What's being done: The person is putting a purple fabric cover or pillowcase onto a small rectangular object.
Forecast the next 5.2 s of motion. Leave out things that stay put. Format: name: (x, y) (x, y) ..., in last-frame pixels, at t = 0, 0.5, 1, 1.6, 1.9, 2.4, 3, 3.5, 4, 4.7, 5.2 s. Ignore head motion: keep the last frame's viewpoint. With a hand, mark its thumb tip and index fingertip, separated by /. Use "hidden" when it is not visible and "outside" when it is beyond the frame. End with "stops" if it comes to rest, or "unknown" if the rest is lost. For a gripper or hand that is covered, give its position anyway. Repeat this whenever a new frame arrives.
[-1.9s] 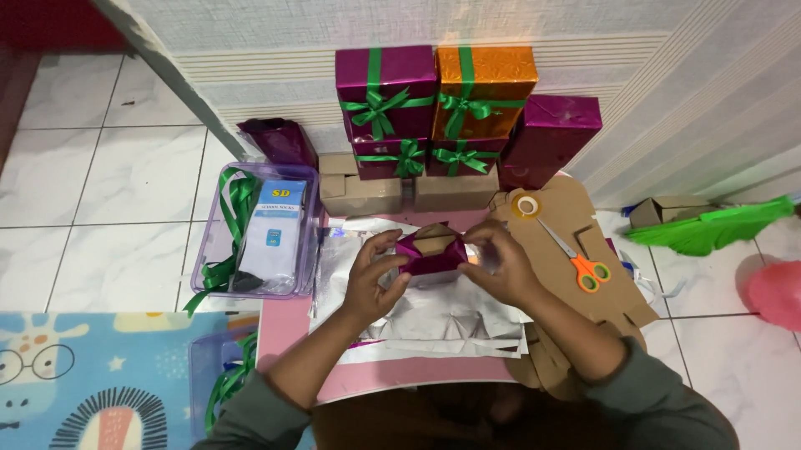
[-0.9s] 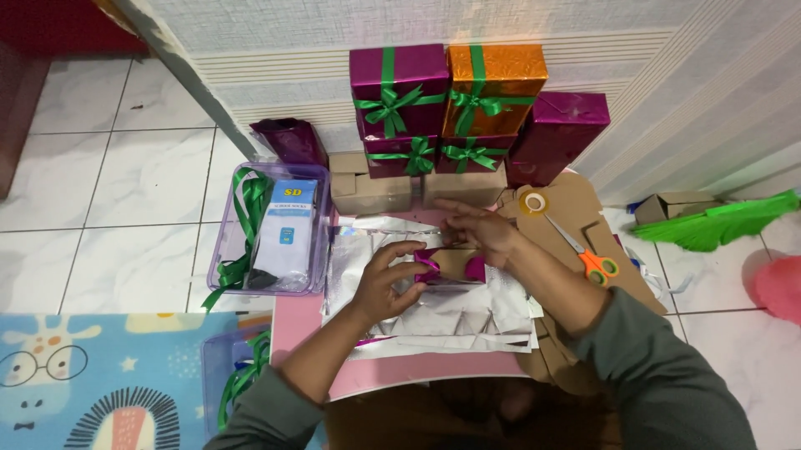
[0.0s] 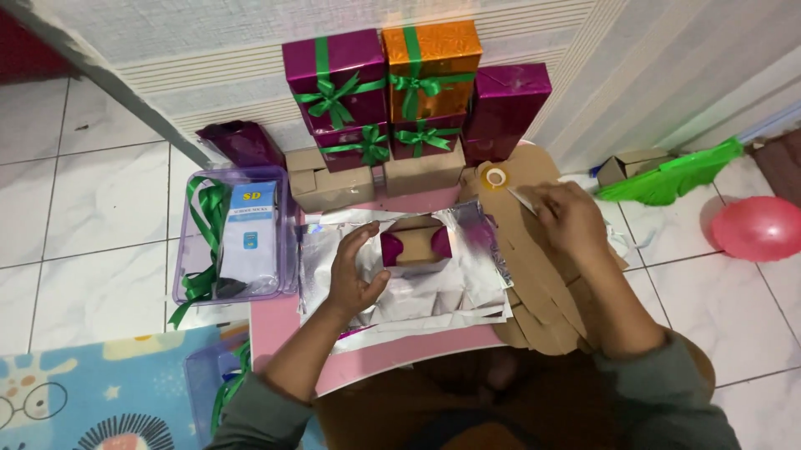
yellow tape roll: (494, 177) (494, 177) (501, 186) (505, 249) (494, 258) (514, 245) (495, 222) (479, 220) stops
orange-handled scissors: (528, 205) (528, 205) (528, 205) (528, 205) (528, 205) (528, 205) (528, 205) hidden hidden (553, 222) (553, 224)
left hand: (389, 270)/(371, 232) (391, 271)/(367, 229) (393, 275)/(371, 234) (473, 336)/(485, 307) (513, 291)/(473, 241) (521, 266)/(494, 235) (499, 238)/(495, 224) (487, 238)/(487, 222) (484, 234)/(485, 219) (483, 227)/(462, 203) (481, 235)/(462, 208)
right hand: (534, 208)/(536, 192) (519, 190)/(520, 185) (519, 190)/(521, 185) (518, 231)/(504, 209) (519, 239)/(510, 235) (533, 229)/(530, 220) (484, 180)/(493, 173) (465, 172)/(469, 168) (465, 187)/(468, 167) (561, 230)/(562, 219) (565, 245)/(576, 240)

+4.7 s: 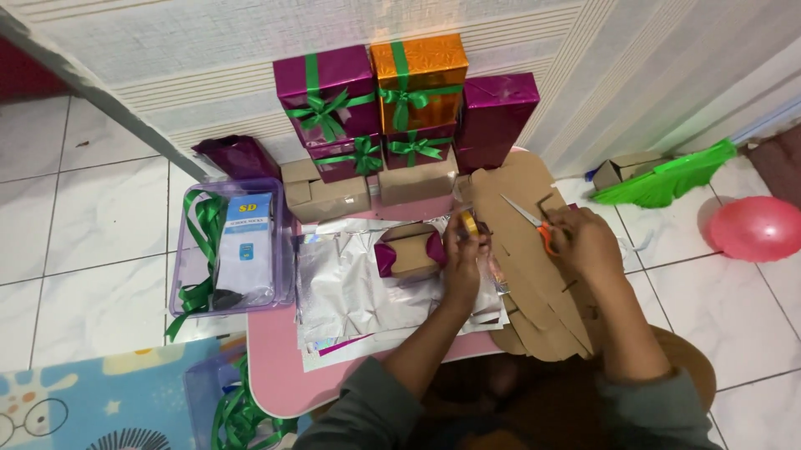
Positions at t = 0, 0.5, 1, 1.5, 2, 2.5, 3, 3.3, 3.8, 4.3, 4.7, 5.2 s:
yellow tape roll: (469, 224) (467, 225) (466, 225) (464, 225) (466, 223) (466, 225) (470, 227) (472, 230) (493, 242) (487, 235) (441, 208) (450, 212)
orange-handled scissors: (542, 226) (543, 228) (545, 207) (515, 196) (509, 199) (509, 200) (514, 206) (541, 200) (529, 218) stops
left hand: (473, 233)/(453, 209) (472, 241)/(453, 215) (470, 238)/(452, 211) (469, 236)/(454, 210) (468, 236)/(454, 211) (467, 235)/(453, 211) (474, 239)/(460, 213) (476, 245)/(462, 215) (497, 264)/(487, 221) (489, 257)/(475, 215) (459, 233)/(448, 221) (482, 250)/(449, 220)
right hand: (552, 234)/(553, 223) (556, 249)/(568, 243) (566, 221)/(569, 211) (541, 189)/(545, 191) (538, 192)/(543, 199) (537, 193)/(544, 203) (533, 211)/(540, 204) (556, 220)/(566, 206) (512, 225)/(508, 211) (491, 219)/(491, 214) (435, 187)/(445, 182) (452, 197)/(459, 195)

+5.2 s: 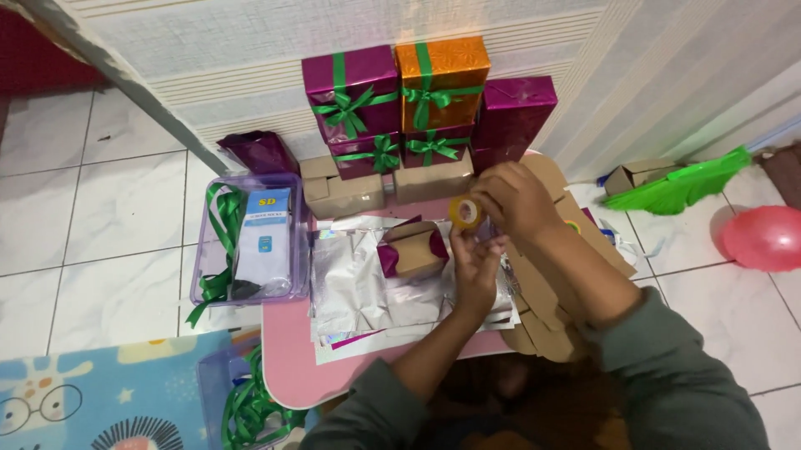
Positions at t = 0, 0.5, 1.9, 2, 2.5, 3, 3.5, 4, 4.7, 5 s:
yellow tape roll: (467, 211) (485, 215) (437, 206) stops
left hand: (497, 249)/(464, 220) (505, 250)/(476, 216) (464, 345)/(465, 311) (399, 314)/(405, 310) (395, 286)/(377, 254) (397, 285)/(393, 256) (404, 283)/(399, 261) (405, 283)/(399, 262) (403, 279)/(400, 256) (402, 275)/(399, 255)
right hand: (470, 196)/(477, 194) (488, 189)/(502, 187) (509, 206)/(502, 203) (496, 248)/(487, 238) (443, 275)/(447, 247) (447, 281)/(440, 252) (453, 288)/(440, 254) (469, 291)/(443, 257) (445, 280)/(435, 254) (555, 210)/(551, 208)

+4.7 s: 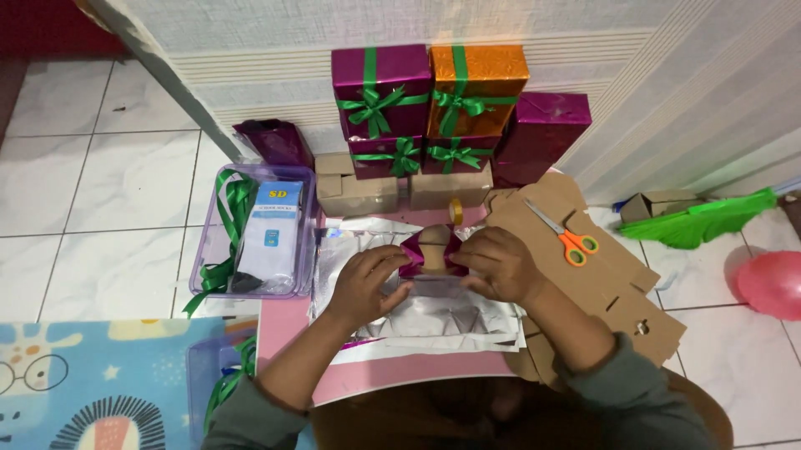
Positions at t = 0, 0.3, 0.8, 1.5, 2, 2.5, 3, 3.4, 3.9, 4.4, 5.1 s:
stack of flat cardboard sheets: (582, 275) (574, 273) (562, 282) (559, 276) stops
left hand: (412, 281)/(412, 257) (411, 277)/(410, 256) (412, 281)/(408, 256) (413, 283)/(412, 262) (411, 283)/(407, 268) (412, 282)/(407, 265) (402, 273)/(389, 239) (422, 311)/(391, 231) (414, 290)/(389, 228) (401, 279)/(378, 229) (403, 270)/(402, 257)
right hand: (457, 287)/(448, 258) (578, 225)/(573, 223) (607, 286)/(614, 275) (446, 287)/(456, 261) (451, 290)/(462, 271) (462, 286)/(466, 271) (464, 312)/(481, 241) (443, 336)/(467, 267) (497, 254)/(485, 238) (466, 251)/(463, 243) (465, 257)/(455, 241)

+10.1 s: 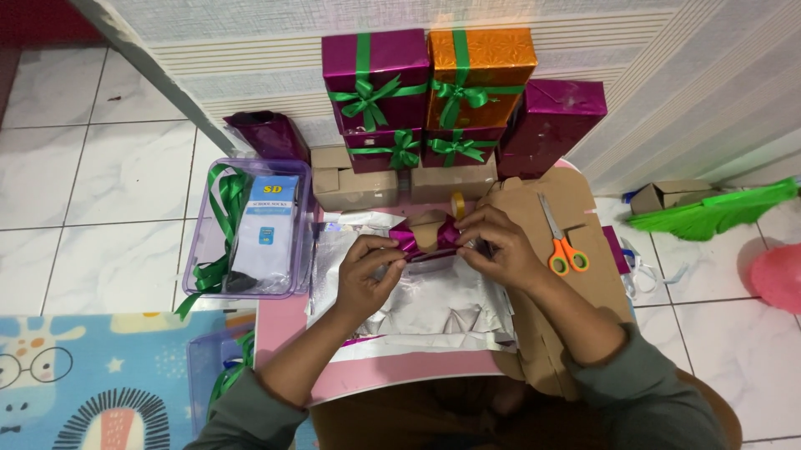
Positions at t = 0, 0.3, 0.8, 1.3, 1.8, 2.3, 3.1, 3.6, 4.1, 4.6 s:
small box in purple wrapping paper: (425, 236) (428, 240) (409, 238) (406, 238) (428, 240) (431, 239) (427, 234) stops
right hand: (457, 249)/(458, 243) (457, 266)/(455, 233) (406, 265)/(412, 253) (420, 262)/(426, 257) (488, 219)/(479, 213) (463, 259)/(468, 243) (460, 251)/(463, 245) (458, 250)/(462, 243) stops

